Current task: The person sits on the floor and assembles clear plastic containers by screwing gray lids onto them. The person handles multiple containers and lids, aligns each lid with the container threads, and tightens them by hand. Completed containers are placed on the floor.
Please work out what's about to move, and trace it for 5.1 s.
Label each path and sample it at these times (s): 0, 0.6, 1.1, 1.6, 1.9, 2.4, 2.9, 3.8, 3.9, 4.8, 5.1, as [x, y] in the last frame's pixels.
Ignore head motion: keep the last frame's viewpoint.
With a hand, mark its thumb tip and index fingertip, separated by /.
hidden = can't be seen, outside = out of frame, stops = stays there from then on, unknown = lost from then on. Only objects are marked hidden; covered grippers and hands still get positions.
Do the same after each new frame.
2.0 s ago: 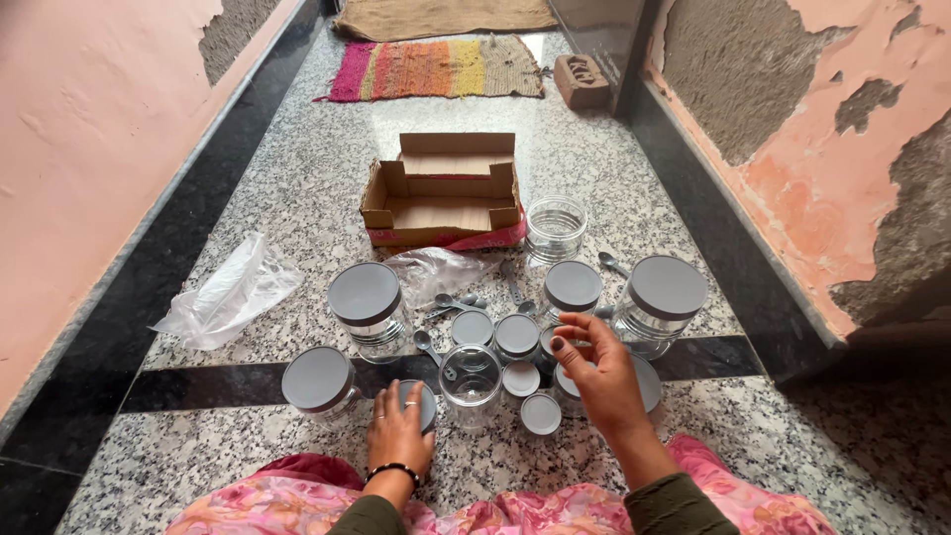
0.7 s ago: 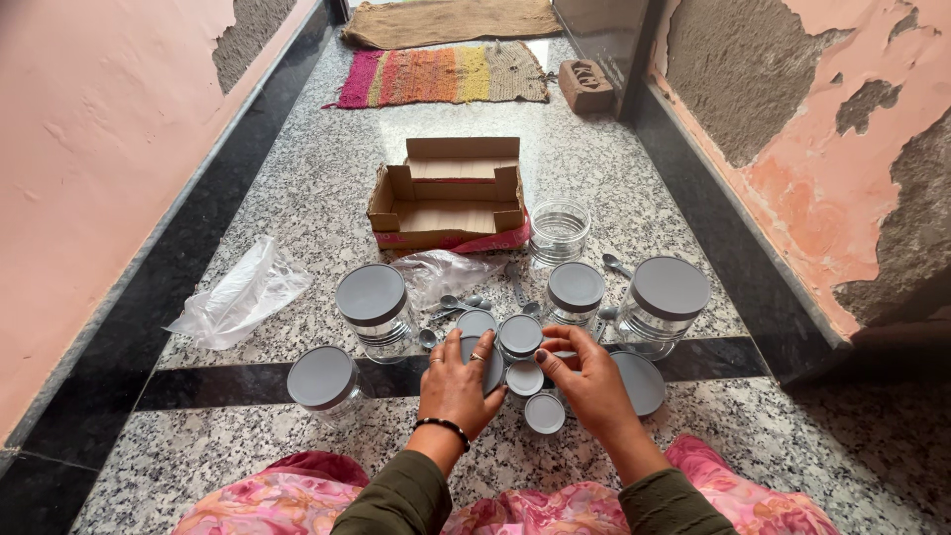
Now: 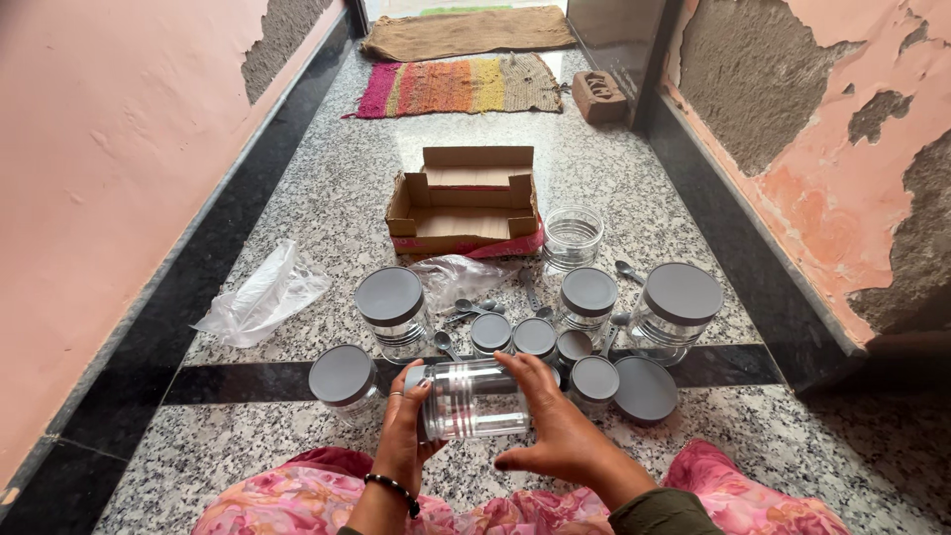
medium clear ribbed plastic jar: [478, 398] [482, 399] [487, 401] [495, 405] [495, 401] [478, 370] [490, 403] [477, 400] stops
medium gray screw lid: [418, 401] [424, 399] [433, 393] [443, 388] [441, 375] [464, 318] [546, 379] [534, 384] [531, 389] [530, 395] [539, 398]
left hand: [425, 385]/[421, 364] [409, 365]/[433, 357] [425, 364]/[435, 345] [445, 368]/[448, 341] [433, 369]/[413, 335] [496, 406]/[455, 364] [492, 415]/[458, 367] [420, 381]/[435, 369] [423, 383]/[435, 370] [432, 379]/[440, 364] [441, 383]/[442, 359]
right hand: [495, 470]/[495, 350] [503, 445]/[496, 360] [512, 405]/[514, 363] [535, 372]/[518, 394] [535, 374]/[509, 395] [526, 387]/[514, 372] [541, 360]/[536, 347] [526, 419]/[523, 331] [523, 430]/[515, 336] [518, 436]/[512, 353] [528, 387]/[525, 357]

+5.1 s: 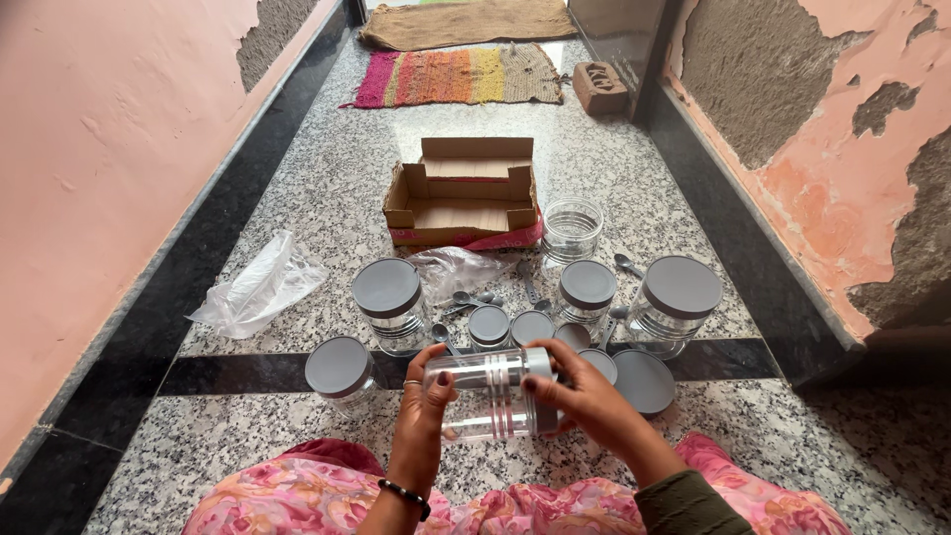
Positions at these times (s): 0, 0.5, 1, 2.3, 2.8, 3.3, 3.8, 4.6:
medium gray screw lid: [541, 389] [528, 393] [524, 390] [528, 399] [531, 410] [529, 395] [520, 386] [519, 383]
left hand: [442, 374]/[443, 349] [426, 375]/[434, 358] [424, 374]/[434, 357] [428, 379]/[439, 366] [433, 385]/[441, 369] [432, 380]/[439, 365] stops
right hand: [530, 379]/[527, 348] [539, 391]/[535, 359] [537, 395]/[530, 350] [530, 382]/[527, 356] [517, 386]/[518, 375] [521, 375]/[520, 356] [517, 389]/[520, 336] [509, 380]/[515, 333]

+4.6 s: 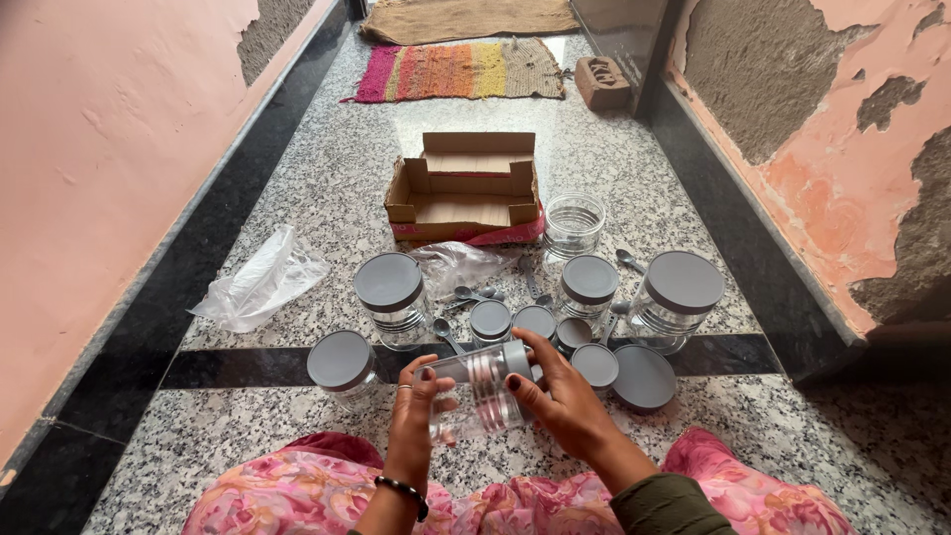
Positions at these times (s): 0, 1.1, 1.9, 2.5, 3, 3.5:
medium clear ribbed plastic jar: [470, 394] [477, 394] [486, 412] [479, 392] stops
medium gray screw lid: [520, 377] [508, 375] [487, 388] [477, 363] stops
small clear jar with gray lid: hidden hidden hidden [550, 405] [510, 397] [502, 408]
left hand: [424, 371]/[434, 359] [490, 419]/[451, 365] [487, 457]/[481, 387] [490, 431]/[471, 365] [509, 420]/[478, 378] [470, 406]/[486, 403]
right hand: [510, 375]/[516, 328] [486, 404]/[514, 347] [494, 427]/[501, 358] [551, 415]/[553, 379] [530, 360]/[537, 384] [506, 373]/[524, 396]

